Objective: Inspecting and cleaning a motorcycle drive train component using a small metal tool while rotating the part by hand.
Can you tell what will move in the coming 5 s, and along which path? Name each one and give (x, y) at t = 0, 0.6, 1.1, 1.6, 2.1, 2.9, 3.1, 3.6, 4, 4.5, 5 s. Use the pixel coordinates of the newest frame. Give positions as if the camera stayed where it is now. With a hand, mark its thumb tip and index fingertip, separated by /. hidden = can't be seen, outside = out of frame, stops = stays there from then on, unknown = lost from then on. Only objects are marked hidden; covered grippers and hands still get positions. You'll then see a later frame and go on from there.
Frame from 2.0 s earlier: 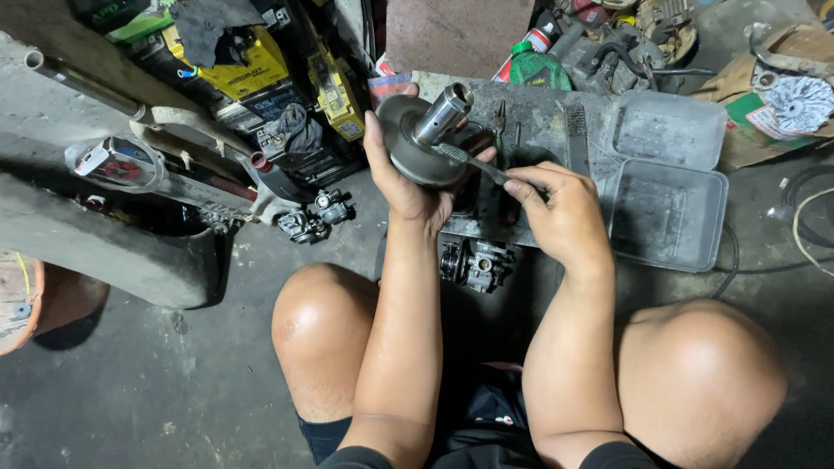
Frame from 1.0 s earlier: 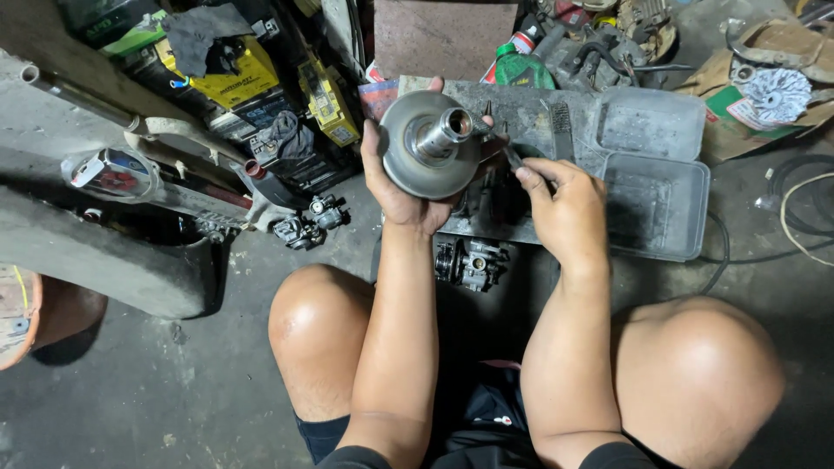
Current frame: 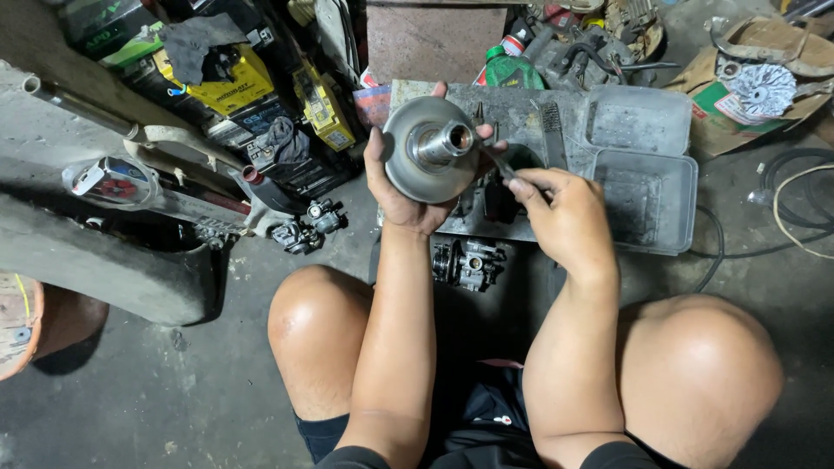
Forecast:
metal pulley disc with hollow shaft: (431, 147) (409, 144) (403, 141) (399, 141) (411, 143) (412, 144) (407, 145) (399, 140) (389, 141) (378, 137) (382, 140)
small wire brush: (502, 165) (478, 180) (468, 185) (466, 190) (491, 163) (521, 149) (515, 151) (487, 176) (503, 162) (481, 180) (482, 166)
left hand: (376, 132)/(441, 88) (350, 137)/(409, 83) (345, 137)/(394, 89) (344, 138)/(392, 88) (356, 136)/(404, 88) (349, 134)/(397, 100) (340, 137)/(388, 102) (340, 127)/(378, 94) (325, 131)/(367, 104) (315, 131)/(371, 121) (312, 135)/(364, 104)
right hand: (518, 188)/(515, 177) (500, 201)/(502, 189) (493, 207)/(486, 200) (492, 206)/(488, 198) (509, 189)/(509, 181) (537, 170)/(538, 171) (532, 173)/(531, 174) (508, 192)/(505, 188) (517, 180)/(511, 176) (485, 192)/(483, 186) (497, 176)/(490, 172)

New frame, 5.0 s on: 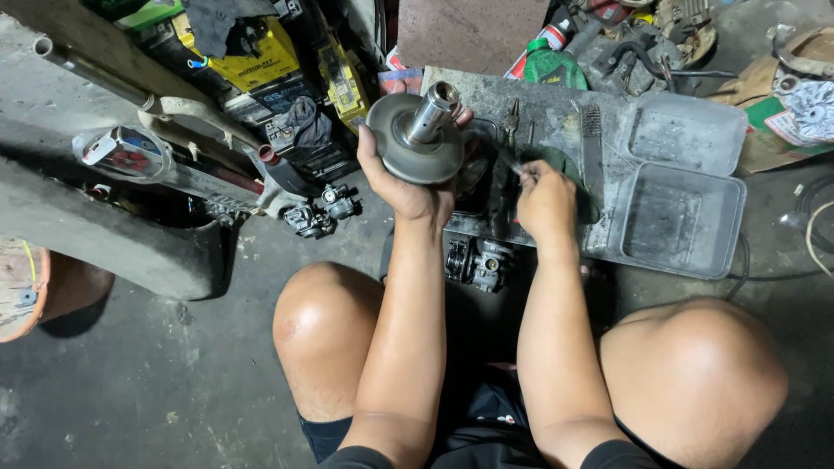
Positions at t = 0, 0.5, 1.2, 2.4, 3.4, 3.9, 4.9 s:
metal pulley disc with hollow shaft: (417, 135) (422, 140) (450, 139) (466, 139) (455, 134) (473, 141) (490, 137)
small wire brush: (513, 165) (491, 176) (550, 158) (524, 168) (539, 148) (544, 144) (606, 138)
left hand: (345, 127)/(401, 95) (367, 137)/(405, 103) (392, 126)/(428, 103) (446, 115)/(427, 94) (475, 136)/(423, 81) (501, 161)/(454, 86) (491, 125)/(472, 79)
right hand: (528, 177)/(521, 172) (522, 198)/(513, 189) (567, 184)/(564, 174) (536, 188)/(535, 174) (551, 179)/(551, 166) (557, 184)/(559, 168) (607, 172)/(602, 169)

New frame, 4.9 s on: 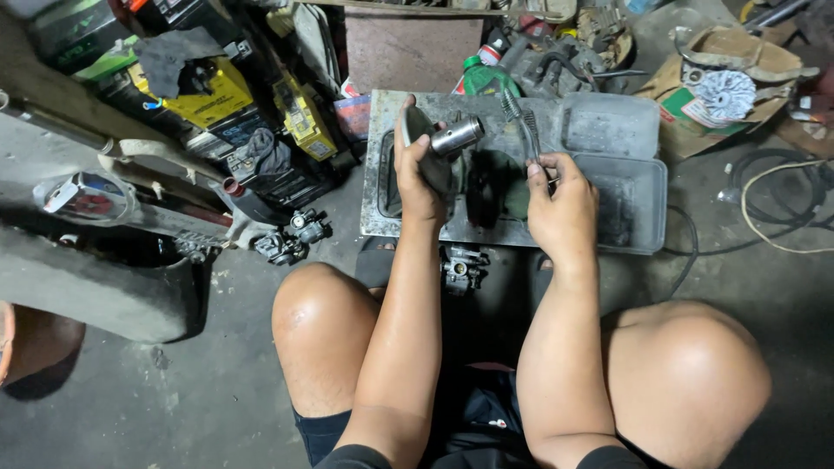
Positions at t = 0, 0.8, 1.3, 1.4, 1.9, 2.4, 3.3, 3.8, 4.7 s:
metal pulley disc with hollow shaft: (431, 146) (472, 137) (473, 136) (471, 135) (444, 136) (383, 135) (380, 140) (394, 142) (432, 141)
small wire brush: (532, 138) (560, 135) (534, 161) (531, 166) (531, 152) (475, 175) (463, 164) (466, 149) (499, 157)
left hand: (429, 135)/(410, 96) (424, 126)/(459, 88) (426, 125)/(473, 82) (424, 125)/(473, 80) (393, 129)/(423, 89) (374, 113)/(332, 106) (374, 134)/(347, 105) (381, 133)/(356, 107) (462, 169)/(418, 91)
right hand: (536, 168)/(533, 166) (572, 159)/(568, 157) (553, 189)/(551, 177) (551, 193)/(547, 180) (546, 178)/(545, 171) (486, 192)/(485, 183) (475, 178)/(471, 168) (485, 172)/(482, 159) (513, 189)/(514, 187)

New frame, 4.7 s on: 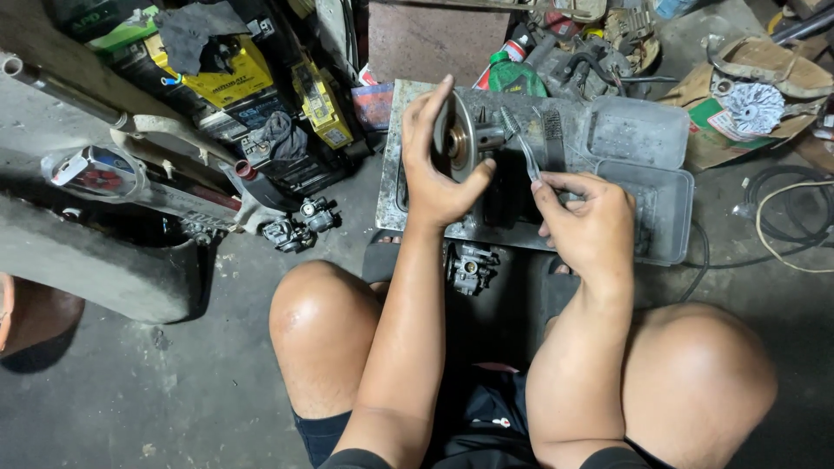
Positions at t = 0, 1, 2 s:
metal pulley disc with hollow shaft: (463, 137) (455, 138) (434, 133)
small wire brush: (528, 156) (519, 151) (480, 181)
left hand: (491, 167)/(452, 84) (485, 171)/(444, 87) (463, 148)/(403, 88)
right hand: (541, 190)/(541, 188) (529, 187)/(530, 183) (496, 208)/(492, 194)

